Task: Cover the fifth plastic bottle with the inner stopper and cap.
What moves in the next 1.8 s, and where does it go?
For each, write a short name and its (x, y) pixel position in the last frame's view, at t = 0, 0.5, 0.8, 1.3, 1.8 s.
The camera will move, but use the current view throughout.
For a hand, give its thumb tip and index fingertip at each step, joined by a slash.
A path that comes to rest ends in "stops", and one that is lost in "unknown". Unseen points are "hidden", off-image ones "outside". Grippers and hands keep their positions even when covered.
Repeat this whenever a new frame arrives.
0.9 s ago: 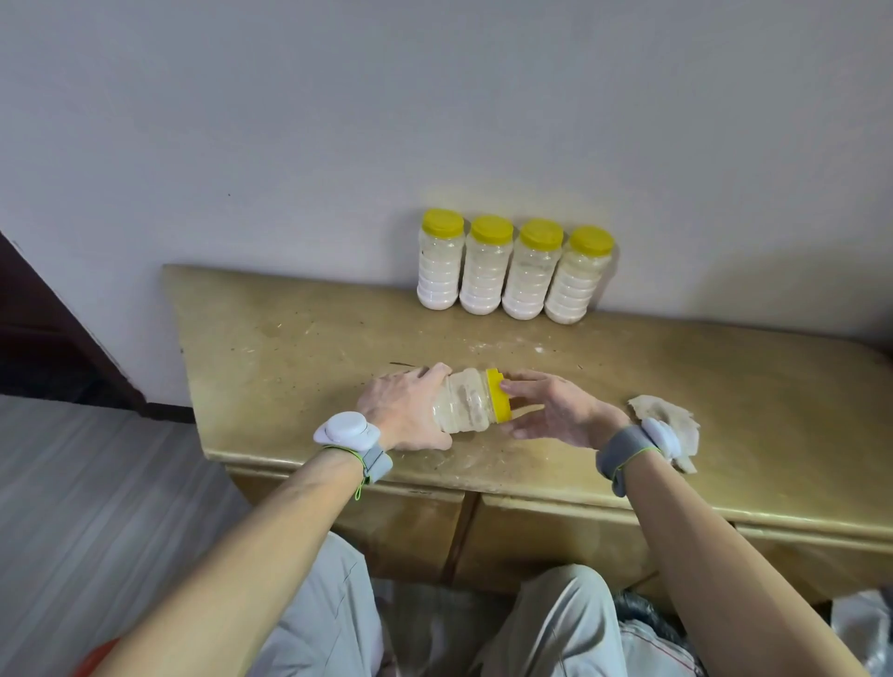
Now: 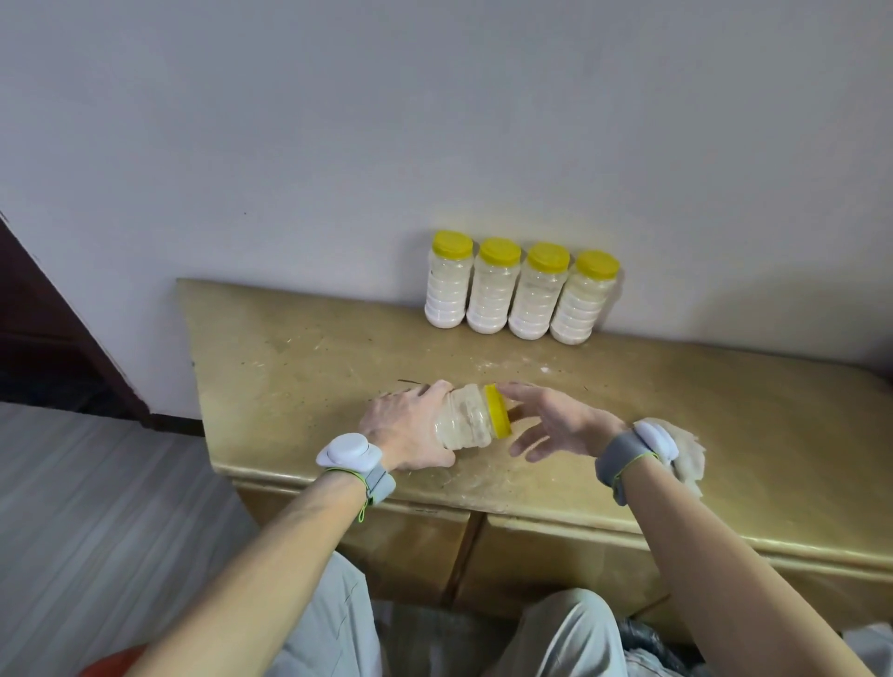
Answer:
clear plastic bottle: (449, 420) (451, 425) (451, 431) (423, 383) (388, 297)
yellow screw cap: (497, 412) (500, 419) (501, 432) (460, 362) (386, 254)
left hand: (453, 449)/(450, 389) (452, 455)/(453, 394) (449, 462)/(453, 401) (434, 413)/(413, 357) (415, 297)/(375, 284)
right hand: (497, 383)/(492, 401) (491, 379)/(496, 428) (476, 394)/(491, 420) (479, 340)/(473, 367) (410, 410)/(441, 399)

